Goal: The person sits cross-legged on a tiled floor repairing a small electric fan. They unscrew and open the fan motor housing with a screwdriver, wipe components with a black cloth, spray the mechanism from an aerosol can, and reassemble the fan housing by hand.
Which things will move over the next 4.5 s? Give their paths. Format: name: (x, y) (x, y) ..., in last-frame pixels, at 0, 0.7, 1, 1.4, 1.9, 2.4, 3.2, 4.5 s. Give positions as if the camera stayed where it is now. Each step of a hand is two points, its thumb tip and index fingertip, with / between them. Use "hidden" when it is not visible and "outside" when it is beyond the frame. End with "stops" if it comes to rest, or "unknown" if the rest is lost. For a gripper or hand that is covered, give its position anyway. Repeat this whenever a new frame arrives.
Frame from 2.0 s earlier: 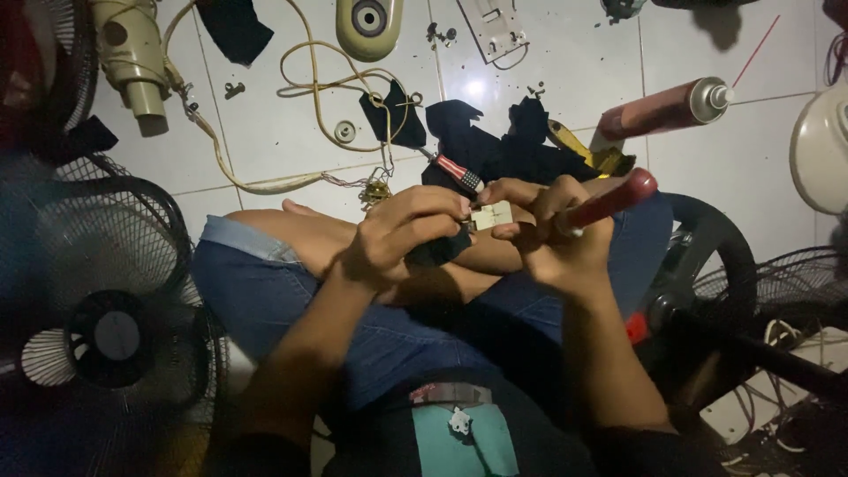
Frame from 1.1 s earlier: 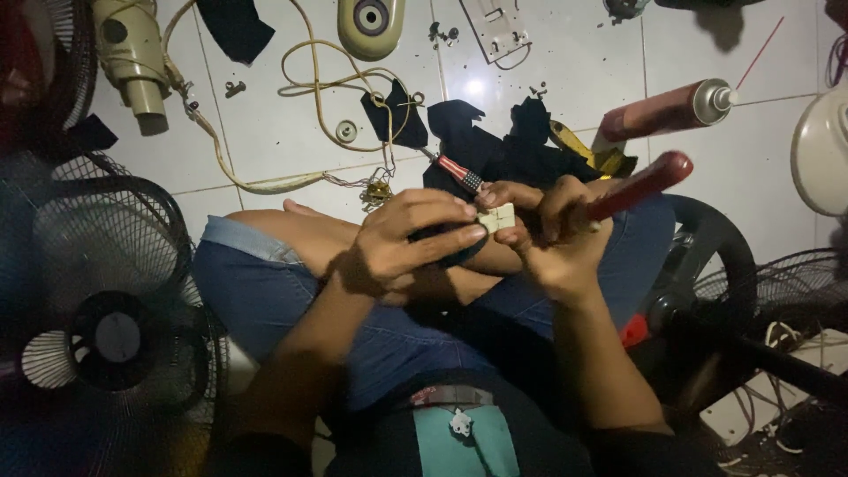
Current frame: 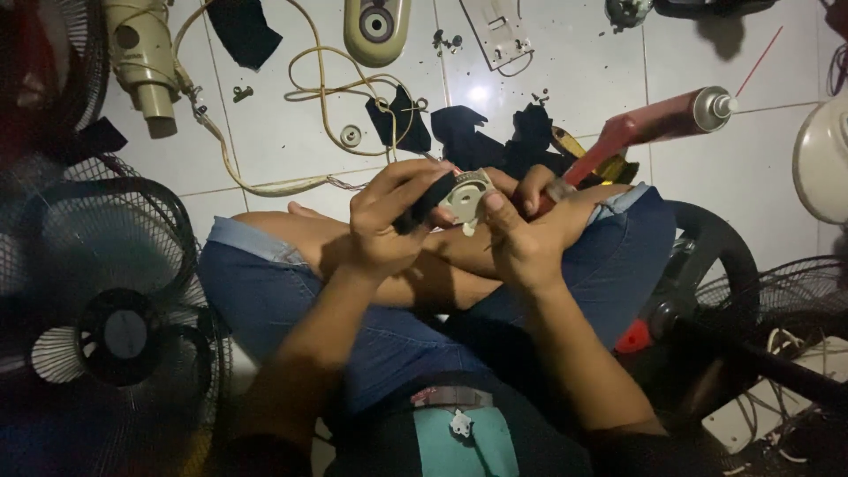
cream plastic fan mechanism: (468, 199) (448, 170) (445, 146) (446, 153) (417, 148) (386, 135) (376, 157) (382, 164)
black wiping cloth: (424, 203) (412, 172) (408, 164) (408, 165) (387, 153) (366, 144) (358, 154) (362, 158)
red-handled screwdriver: (586, 164) (544, 131) (487, 138) (473, 157) stops
red aerosol can with straw: (669, 118) (669, 118) (669, 118) (669, 118) (683, 113) (681, 102) (455, 276) (448, 285)
left hand: (461, 205)/(449, 174) (431, 160)/(437, 143) (426, 155)/(427, 137) (423, 154)/(427, 144) (392, 140)/(392, 120) (359, 123)/(367, 98) (359, 124)/(375, 123) (371, 133)/(383, 133)
right hand: (486, 200)/(602, 151) (472, 172)/(504, 182) (509, 154)/(513, 152) (515, 162)/(516, 154) (706, 101)/(759, 83) (678, 97)/(763, 87) (433, 266)/(459, 231) (431, 256)/(462, 225)

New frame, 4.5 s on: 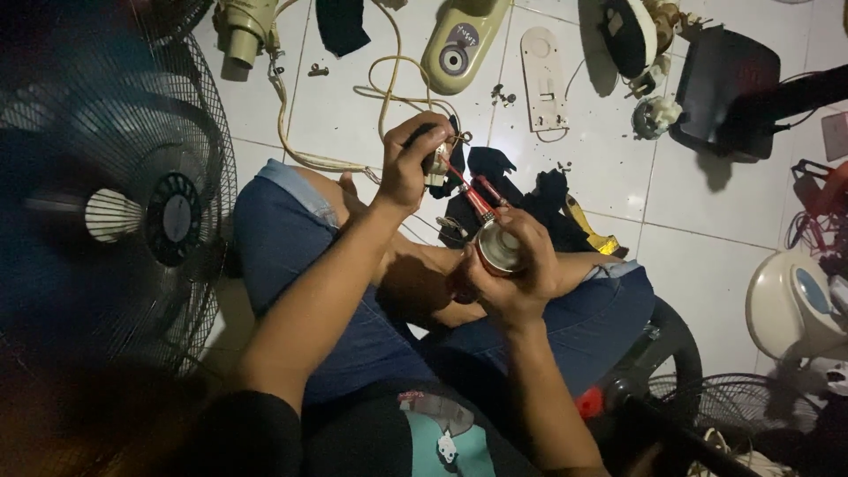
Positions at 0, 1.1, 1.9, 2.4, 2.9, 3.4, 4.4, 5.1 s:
cream plastic fan mechanism: (439, 159) (445, 154) (446, 162) (447, 162) (469, 180) (476, 181) (470, 186) (483, 184)
black wiping cloth: (424, 148) (427, 148) (428, 162) (430, 161) (448, 180) (464, 171) (456, 199) (467, 186)
red aerosol can with straw: (492, 257) (661, 201) (646, 222) (654, 230) (679, 224) stops
left hand: (443, 129)/(448, 135) (412, 126)/(451, 120) (434, 148)/(449, 125) (435, 151)/(448, 132) (448, 161)/(459, 153) (477, 187)/(497, 158) (460, 174)/(482, 173) (476, 191)/(494, 166)
right hand: (464, 244)/(504, 221) (666, 178)/(728, 171) (667, 204)/(703, 212) (670, 219)/(713, 225) (456, 194)/(474, 167) (464, 198)/(472, 178) (467, 194)/(478, 182) (476, 190)/(486, 181)

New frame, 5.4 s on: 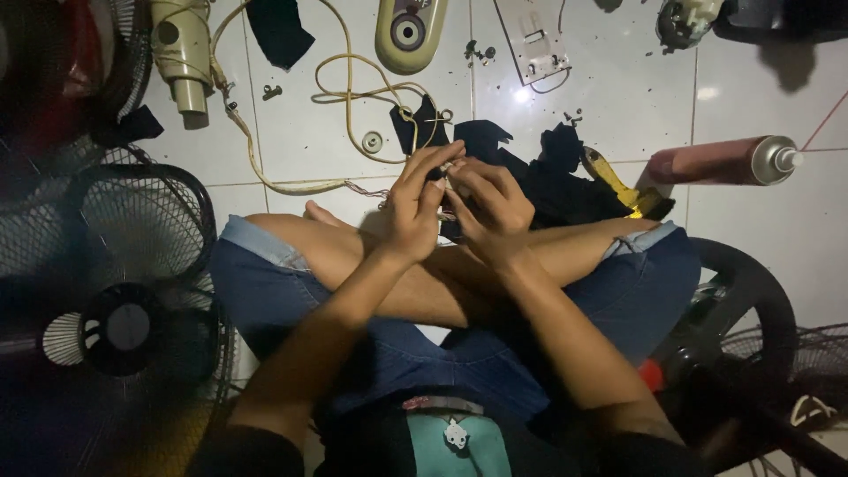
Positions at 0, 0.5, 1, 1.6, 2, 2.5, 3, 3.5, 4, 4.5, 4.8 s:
cream plastic fan mechanism: (448, 172) (441, 172) (444, 163) (463, 158) (449, 163) (455, 167) (454, 183) (457, 186) (455, 174) (443, 168) (441, 171)
left hand: (439, 176)/(461, 145) (423, 164)/(448, 141) (411, 153)/(435, 138) (428, 181)/(464, 171) (446, 182)/(448, 173) (451, 193)/(467, 173) (446, 172)/(457, 161) (450, 191)/(458, 157) (434, 184)/(451, 134) (445, 180)/(453, 143) (445, 186)/(467, 157)
right hand: (445, 182)/(451, 166) (444, 187)/(449, 169) (447, 187)/(461, 147) (451, 185)/(482, 146) (438, 183)/(462, 150) (450, 188)/(479, 170) (449, 184)/(464, 198) (447, 194)/(483, 196) (455, 189)/(485, 190) (451, 189)/(475, 197) (449, 192)/(458, 190)

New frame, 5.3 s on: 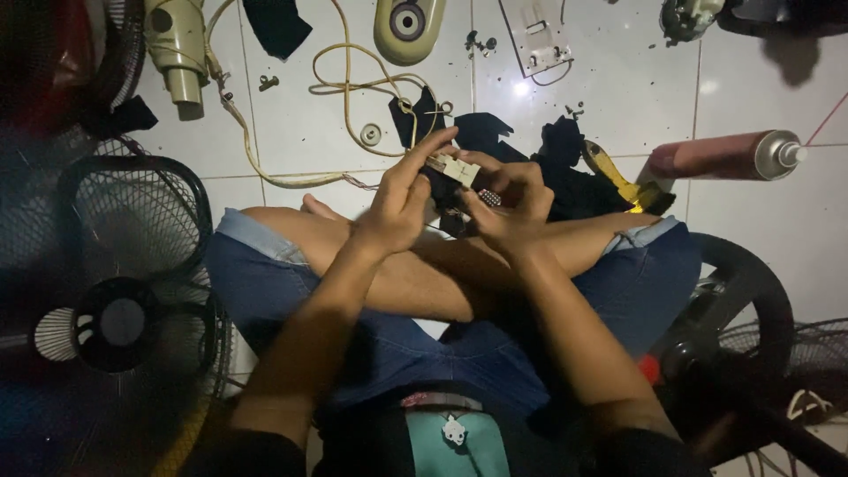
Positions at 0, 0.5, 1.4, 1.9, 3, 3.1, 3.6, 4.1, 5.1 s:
cream plastic fan mechanism: (453, 168) (442, 166) (449, 167) (459, 175) (459, 160) (458, 159) (525, 119) (487, 132) (368, 82)
black wiping cloth: (440, 187) (438, 187) (440, 186) (448, 198) (418, 176) (418, 170) (448, 193) (451, 213) (451, 213)
left hand: (419, 176)/(456, 129) (418, 173)/(456, 144) (419, 176)/(451, 142) (433, 174)/(456, 150) (406, 137)/(402, 135) (409, 143)/(414, 134) (446, 168)/(435, 174) (460, 168)/(450, 139) (338, 49)/(385, 65)
right hand: (464, 189)/(497, 192) (450, 179)/(459, 166) (456, 183)/(474, 160) (476, 172)/(489, 154) (474, 155)/(474, 133) (469, 151)/(462, 134) (529, 114)/(539, 99) (510, 117)/(507, 109) (439, 137)/(437, 127)

